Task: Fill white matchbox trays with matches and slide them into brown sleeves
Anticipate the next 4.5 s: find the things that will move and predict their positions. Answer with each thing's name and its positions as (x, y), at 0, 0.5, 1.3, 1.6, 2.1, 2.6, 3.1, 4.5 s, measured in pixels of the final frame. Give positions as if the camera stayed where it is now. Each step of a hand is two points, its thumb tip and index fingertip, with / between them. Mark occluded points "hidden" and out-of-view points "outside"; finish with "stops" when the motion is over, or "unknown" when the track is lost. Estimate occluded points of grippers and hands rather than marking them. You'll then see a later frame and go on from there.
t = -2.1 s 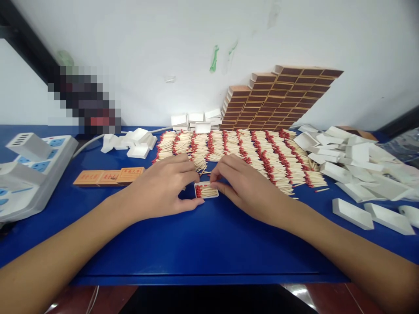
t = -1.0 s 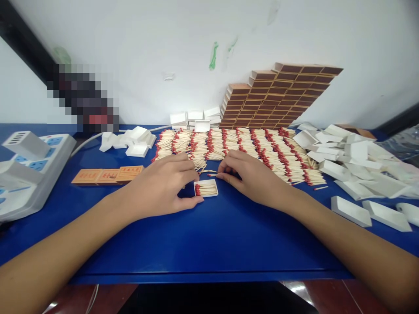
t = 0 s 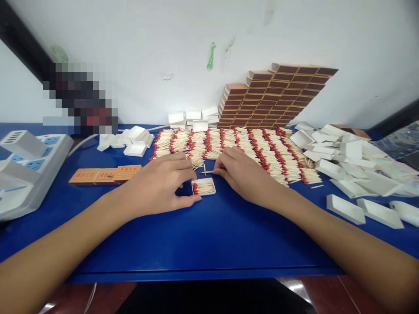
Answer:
right hand: (214, 169)/(217, 172) (213, 178)/(216, 183) (211, 181)/(214, 185) (212, 181)/(214, 184) (214, 175)/(217, 178) (218, 167)/(223, 170) (224, 170)/(222, 173) (233, 157)/(235, 161)

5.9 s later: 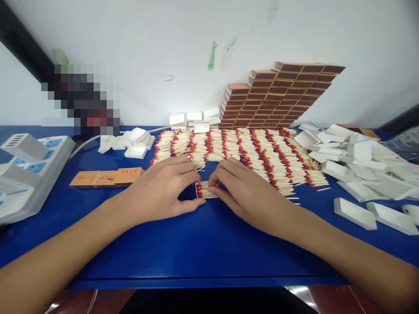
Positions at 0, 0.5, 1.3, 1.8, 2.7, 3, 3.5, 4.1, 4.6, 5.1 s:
red-tipped match: hidden hidden (232, 168) (232, 167) (206, 189) hidden hidden hidden hidden hidden
right hand: (212, 186)/(213, 190) (235, 164)/(246, 169) (239, 165)/(240, 167) (237, 164)/(238, 168) (213, 184)/(213, 191) (216, 185)/(218, 190) (236, 164)/(235, 164) (234, 163)/(238, 168) (211, 192)/(213, 196) (215, 193)/(214, 195)

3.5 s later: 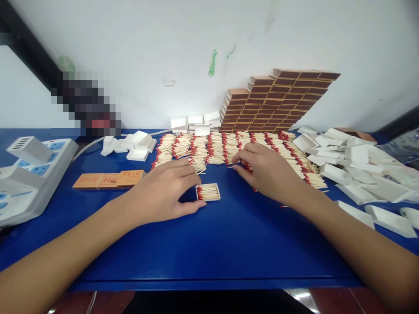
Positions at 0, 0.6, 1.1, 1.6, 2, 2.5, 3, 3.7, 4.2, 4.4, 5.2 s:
right hand: (236, 166)/(235, 166) (234, 165)/(238, 170) (212, 194)/(214, 197) (216, 194)/(215, 197) (210, 196)/(216, 193) (209, 197)/(215, 193) (210, 195)/(213, 195) (233, 168)/(232, 170) (237, 164)/(235, 164) (237, 163)/(237, 167) (212, 191)/(213, 197)

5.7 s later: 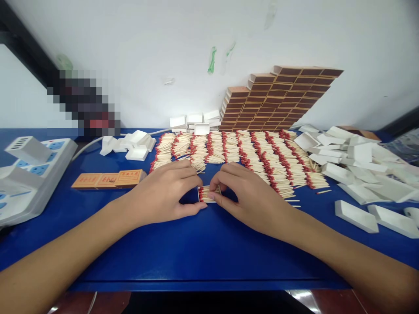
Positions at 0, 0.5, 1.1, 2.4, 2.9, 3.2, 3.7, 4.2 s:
white matchbox tray filled with matches: (208, 194) (209, 192) (208, 190) (207, 192) (204, 189) (205, 186) (206, 182) (205, 177)
brown matchbox sleeve with orange label: (262, 77) (262, 77) (262, 77) (263, 74) (227, 175) (229, 185) (228, 180) (227, 176)
left hand: (205, 201)/(198, 192) (205, 200)/(199, 191) (202, 199)/(198, 188) (201, 201)/(196, 189) (199, 198)/(194, 186) (199, 195)/(194, 184) (199, 192)/(196, 179) (199, 185)/(196, 174)
right hand: (213, 191)/(214, 193) (212, 194)/(214, 190) (230, 165)/(234, 160) (255, 76)/(259, 74) (230, 178)/(231, 173) (231, 198)/(228, 179) (232, 190)/(234, 179) (230, 185)/(231, 174)

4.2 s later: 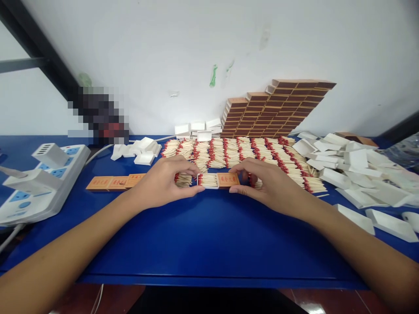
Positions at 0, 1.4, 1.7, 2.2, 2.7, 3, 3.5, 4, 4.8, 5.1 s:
brown matchbox sleeve with orange label: (228, 180) (231, 179) (222, 188) (219, 189) (105, 160) (128, 166) (140, 169) stops
left hand: (202, 188)/(199, 178) (209, 192)/(204, 176) (215, 206)/(209, 178) (211, 200)/(211, 185) (100, 161)/(93, 155) (120, 170)/(119, 161) (137, 169)/(137, 162) (137, 158)/(138, 155) (156, 157)/(143, 159) (156, 161)/(147, 164)
right hand: (231, 188)/(232, 178) (232, 192)/(236, 175) (225, 203)/(228, 182) (223, 209)/(225, 179) (235, 190)/(235, 174) (235, 186)/(236, 175) (236, 181)/(237, 173) (237, 180)/(237, 173) stops

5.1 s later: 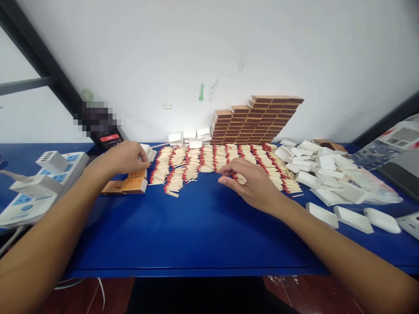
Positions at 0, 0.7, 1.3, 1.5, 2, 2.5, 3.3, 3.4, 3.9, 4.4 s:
empty white matchbox tray: (144, 164) (199, 191) (201, 210) (202, 211) (197, 205) (193, 192) (194, 197) (196, 202) (195, 200) (193, 194)
red-tipped match: hidden hidden hidden hidden (192, 179) (195, 184) (192, 202) stops
left hand: (151, 166)/(143, 169) (196, 194)/(198, 198) (194, 220)/(194, 201) (194, 218)/(190, 206) (192, 214)/(184, 204) (189, 201)/(182, 194) (189, 205)/(185, 195) (190, 209)/(185, 199) (189, 207)/(184, 198) (188, 200)/(182, 192)
right hand: (219, 180)/(221, 177) (221, 178)/(221, 182) (201, 178)/(196, 177) (194, 179)/(193, 181) (197, 178)/(199, 181) (205, 181)/(210, 186) (201, 185)/(205, 186) (200, 182)/(203, 184) (197, 179)/(197, 180) (200, 178)/(203, 180)

